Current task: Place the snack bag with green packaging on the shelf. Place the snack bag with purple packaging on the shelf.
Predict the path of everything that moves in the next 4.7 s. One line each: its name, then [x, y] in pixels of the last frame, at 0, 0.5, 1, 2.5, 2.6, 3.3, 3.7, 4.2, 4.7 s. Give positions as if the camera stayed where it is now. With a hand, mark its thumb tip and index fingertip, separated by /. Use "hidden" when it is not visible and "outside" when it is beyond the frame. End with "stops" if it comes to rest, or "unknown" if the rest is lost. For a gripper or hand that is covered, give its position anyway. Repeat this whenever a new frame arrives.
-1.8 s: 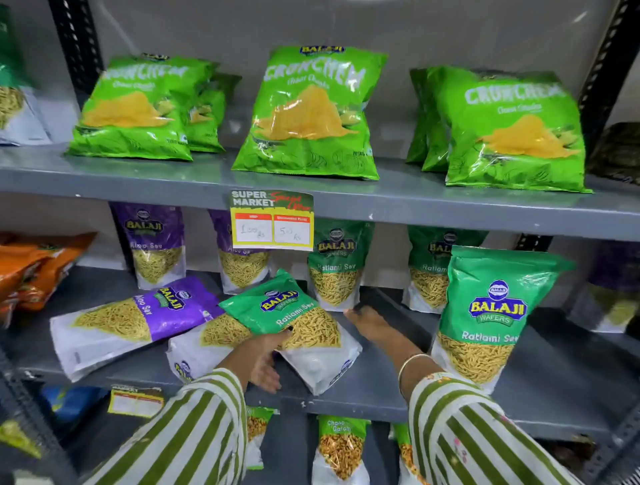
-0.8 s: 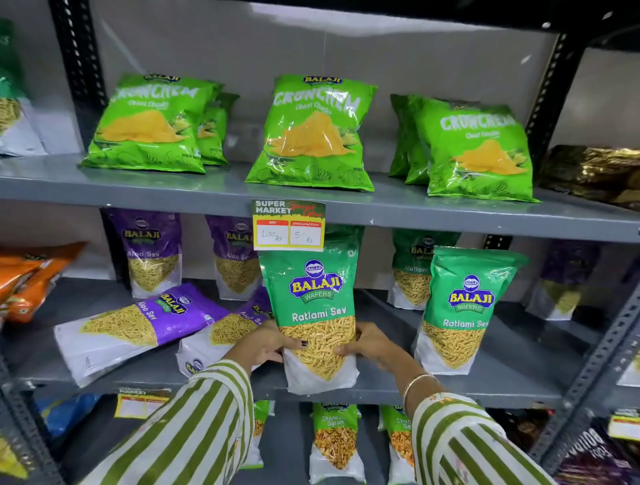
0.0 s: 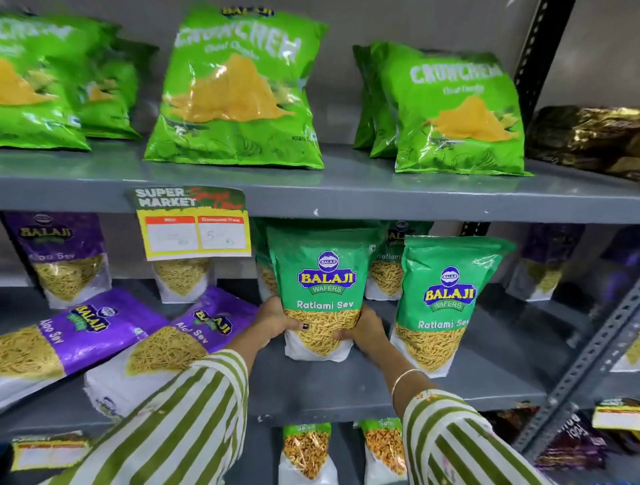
purple Aloo Sev snack bag: [172, 350] [172, 350] [165, 359] [196, 304] [197, 294] stops
purple Aloo Sev snack bag: [58, 342] [58, 342] [58, 342] [58, 342] [58, 342] [61, 349] [32, 357] [19, 321] [41, 306]
left hand: [303, 331]/[294, 309] [279, 334]/[260, 306] [140, 348]/[135, 363] [186, 357]/[162, 337] [184, 349]/[162, 330] [45, 328]/[32, 318] outside outside/[0, 346] [2, 357]/outside
right hand: [330, 340]/[344, 312] [335, 353]/[347, 349] [189, 360]/[206, 382] [210, 353]/[244, 316] [209, 345]/[243, 311] [118, 354]/[131, 368] [1, 369]/outside outside [20, 362]/[71, 326]

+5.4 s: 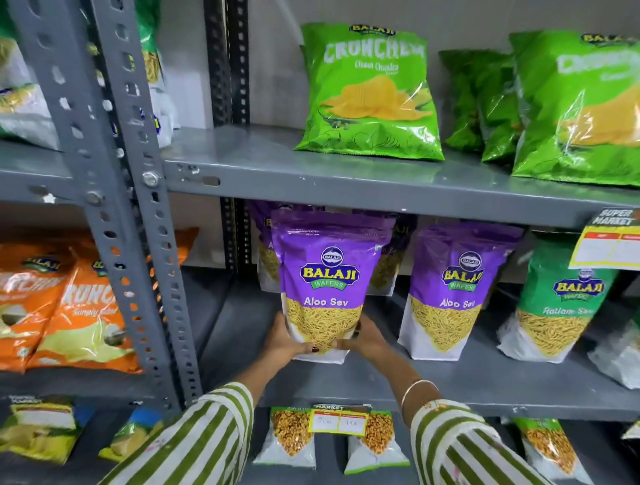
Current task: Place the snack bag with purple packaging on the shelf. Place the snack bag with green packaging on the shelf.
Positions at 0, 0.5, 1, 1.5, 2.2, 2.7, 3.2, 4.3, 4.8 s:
purple Aloo Sev snack bag: [453, 293] [453, 293] [453, 293] [453, 293] [446, 294] [426, 299] [406, 305] [401, 302] [401, 302]
purple Aloo Sev snack bag: [325, 287] [276, 294] [276, 293] [276, 290] [252, 293] stops
left hand: [321, 350]/[293, 319] [272, 355]/[246, 325] [265, 355]/[246, 328] [267, 354]/[242, 325] [435, 348]/[390, 311] [425, 351]/[382, 323] [407, 355]/[360, 321] [414, 366]/[383, 328] [531, 346]/[491, 315]
right hand: [325, 347]/[343, 319] [278, 324]/[293, 300] [309, 240]/[316, 234] [279, 348]/[298, 324] [454, 331]/[473, 314] [426, 351]/[428, 326] [439, 251]/[446, 244] [464, 340]/[490, 338] [547, 339]/[549, 331]

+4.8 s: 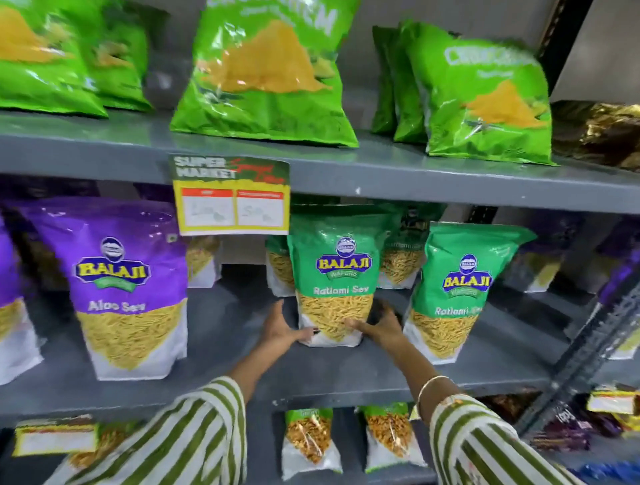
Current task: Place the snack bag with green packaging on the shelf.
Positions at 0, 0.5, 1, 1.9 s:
green Ratlami Sev snack bag: [337, 280] [311, 291] [291, 300] [293, 298]
left hand: [313, 331]/[288, 301] [295, 344]/[278, 326] [279, 351]/[263, 330] [283, 360]/[257, 330]
right hand: [342, 323]/[369, 314] [318, 341]/[331, 323] [327, 233]/[332, 229] [309, 340]/[322, 323]

